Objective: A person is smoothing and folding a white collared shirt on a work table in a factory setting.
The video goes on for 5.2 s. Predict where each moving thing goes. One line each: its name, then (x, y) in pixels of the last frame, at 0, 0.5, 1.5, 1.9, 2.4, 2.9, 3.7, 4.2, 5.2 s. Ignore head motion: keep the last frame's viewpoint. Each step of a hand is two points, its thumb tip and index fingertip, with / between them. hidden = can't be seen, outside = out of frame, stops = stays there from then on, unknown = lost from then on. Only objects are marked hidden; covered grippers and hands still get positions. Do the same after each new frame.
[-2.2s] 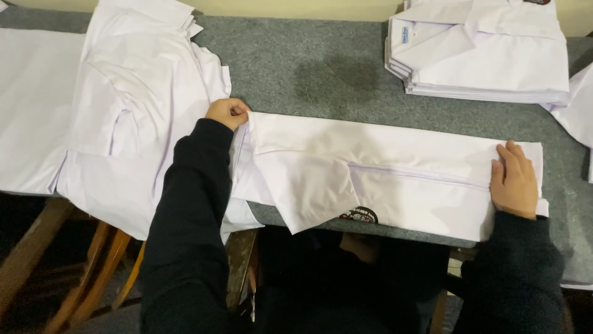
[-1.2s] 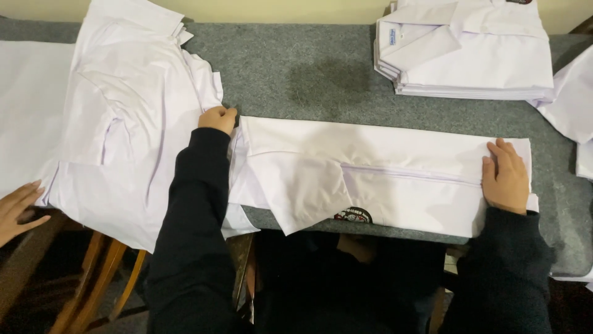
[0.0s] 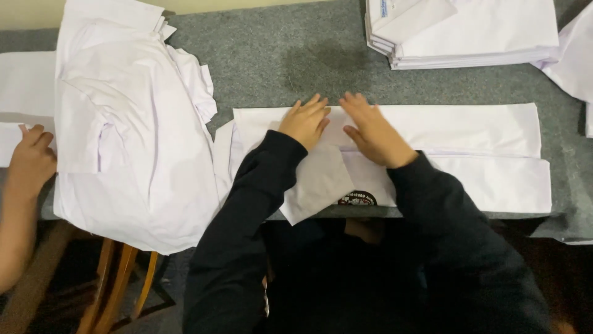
white collared shirt with black badge: (385, 165) (386, 158) (379, 158) (378, 155) (379, 158) (377, 157) (383, 157) (377, 157) (374, 156)
left hand: (329, 118)/(331, 111) (327, 145)/(326, 115) (324, 146)/(324, 116) (326, 144)/(323, 114) (278, 130)/(262, 106) (220, 98)/(215, 85) (235, 178)/(231, 191) (235, 186)/(231, 200) (235, 187)/(231, 202)
right hand: (345, 127)/(340, 100) (351, 138)/(353, 110) (485, 125)/(508, 100) (488, 121)/(511, 99) (486, 122)/(512, 97) (486, 122)/(511, 98) (245, 104)/(241, 98) (235, 114)/(240, 113) (237, 111)/(239, 110)

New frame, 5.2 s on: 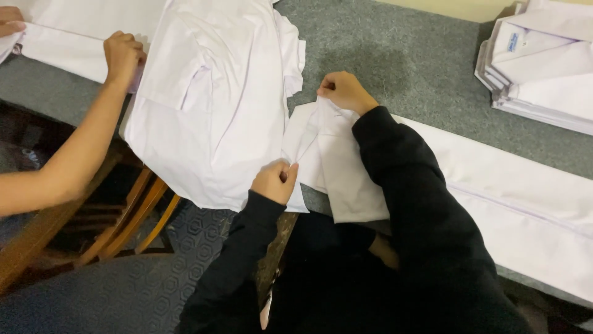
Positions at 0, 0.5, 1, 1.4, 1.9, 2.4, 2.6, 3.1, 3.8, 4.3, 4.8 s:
white collared shirt with black badge: (449, 184) (456, 184) (455, 182) (456, 183) (473, 187) (458, 190) (455, 189) (447, 183) (454, 187) (455, 188) (459, 191)
left hand: (296, 165)/(286, 179) (327, 135)/(308, 151) (327, 134)/(310, 134) (329, 131)/(311, 143) (360, 111)/(359, 109) (359, 134)/(353, 107) (357, 134)/(353, 107) (355, 134)/(352, 106) (356, 134)/(353, 105) (340, 138)/(349, 110) (334, 196)/(345, 186)
right hand: (320, 92)/(321, 93) (324, 86)/(321, 92) (315, 90)/(324, 90) (316, 85)/(325, 80) (386, 116)/(378, 111) (399, 155)/(398, 129) (444, 165)/(448, 139) (559, 190)/(573, 173) (580, 188)/outside (570, 185)/outside (420, 202)/(402, 196)

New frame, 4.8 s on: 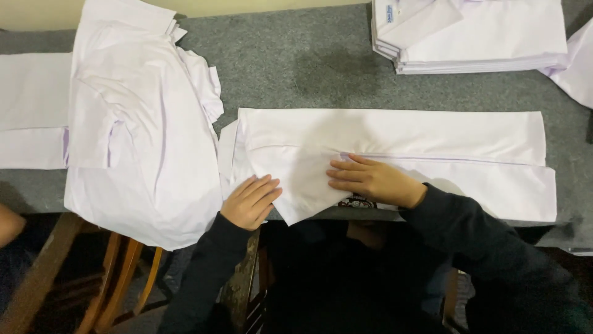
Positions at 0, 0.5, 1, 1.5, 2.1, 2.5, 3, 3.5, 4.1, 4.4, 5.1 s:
left hand: (275, 204)/(281, 191) (257, 137)/(262, 144) (262, 140)/(260, 146) (266, 143)/(266, 139) (267, 145)/(264, 128) (263, 146)/(261, 125) (259, 136)/(254, 122) (258, 142)/(256, 133) (297, 147)/(296, 125) (292, 150)/(280, 121) (274, 140)/(258, 121)
right hand: (347, 185)/(331, 185) (331, 126)/(331, 125) (328, 130)/(338, 131) (327, 137)/(332, 131) (329, 141)/(322, 131) (332, 137)/(322, 126) (332, 137)/(322, 125) (331, 136)/(322, 123) (308, 157)/(305, 125) (306, 160)/(311, 128) (314, 156)/(319, 129)

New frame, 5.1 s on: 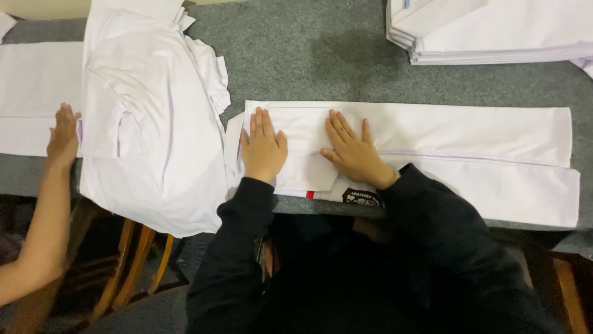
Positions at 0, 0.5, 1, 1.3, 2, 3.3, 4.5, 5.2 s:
white collared shirt with black badge: (400, 158) (400, 155) (393, 152) (389, 152) (397, 153) (395, 154) (393, 155) (390, 153)
left hand: (280, 133)/(264, 113) (293, 118)/(281, 97) (292, 125)/(279, 101) (293, 125)/(280, 101) (309, 147)/(312, 116) (352, 188)/(362, 162) stops
right hand: (319, 151)/(326, 122) (337, 145)/(340, 115) (389, 140)/(400, 109) (476, 130)/(500, 104) (485, 138)/(524, 102) (473, 199)/(487, 167) (566, 156)/(569, 163) (563, 157)/(589, 151)

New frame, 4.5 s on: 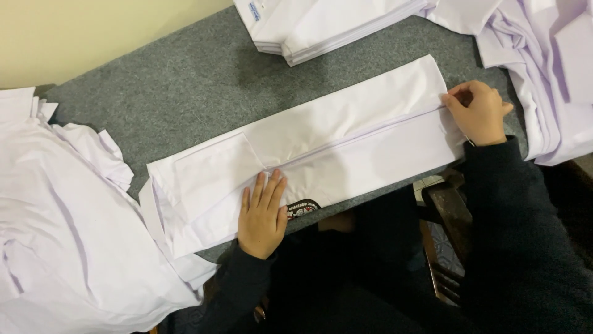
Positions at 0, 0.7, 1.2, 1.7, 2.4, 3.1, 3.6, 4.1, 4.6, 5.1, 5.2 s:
white collared shirt with black badge: (310, 156) (307, 156) (307, 154) (311, 152) (312, 155) (313, 154) (306, 158) (304, 154) (293, 162) stops
left hand: (285, 206)/(285, 178) (283, 211)/(282, 181) (211, 169)/(191, 151) (212, 171)/(190, 151) (213, 169)/(176, 153) (191, 159)/(150, 153) (144, 244)/(159, 254) (169, 234)/(174, 248) (153, 245)/(153, 245) (206, 219)/(174, 217) (204, 220)/(174, 218)
right hand: (445, 96)/(451, 101) (444, 97)/(458, 86) (273, 151)/(273, 116) (386, 96)/(402, 64) (389, 90)/(415, 56) (391, 91)/(417, 57) (392, 94)/(416, 60) (386, 96)/(410, 62) (341, 91)/(356, 41) (176, 201)/(162, 180) (176, 200)/(163, 179)

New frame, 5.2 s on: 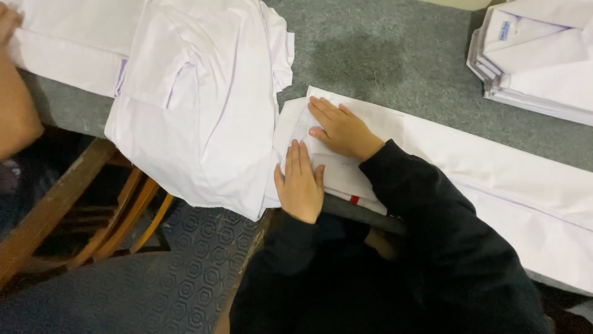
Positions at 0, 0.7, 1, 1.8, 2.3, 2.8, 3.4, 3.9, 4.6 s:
white collared shirt with black badge: (437, 176) (443, 178) (442, 176) (446, 182) (437, 178) (455, 180) (467, 180) (476, 181) (472, 182)
left hand: (322, 165)/(302, 145) (283, 162)/(275, 170) (283, 164)/(276, 173) (335, 158)/(321, 132) (332, 160)/(317, 133) (322, 140)/(309, 113) (365, 132)/(362, 108) (361, 129)/(366, 106) (382, 173)/(385, 145)
right hand: (309, 132)/(308, 107) (308, 133)/(307, 105) (307, 131)/(308, 103) (321, 120)/(310, 100) (317, 118)/(308, 91) (377, 102)/(397, 67) (514, 176)/(537, 155) (580, 181)/outside (431, 230)/(445, 191)

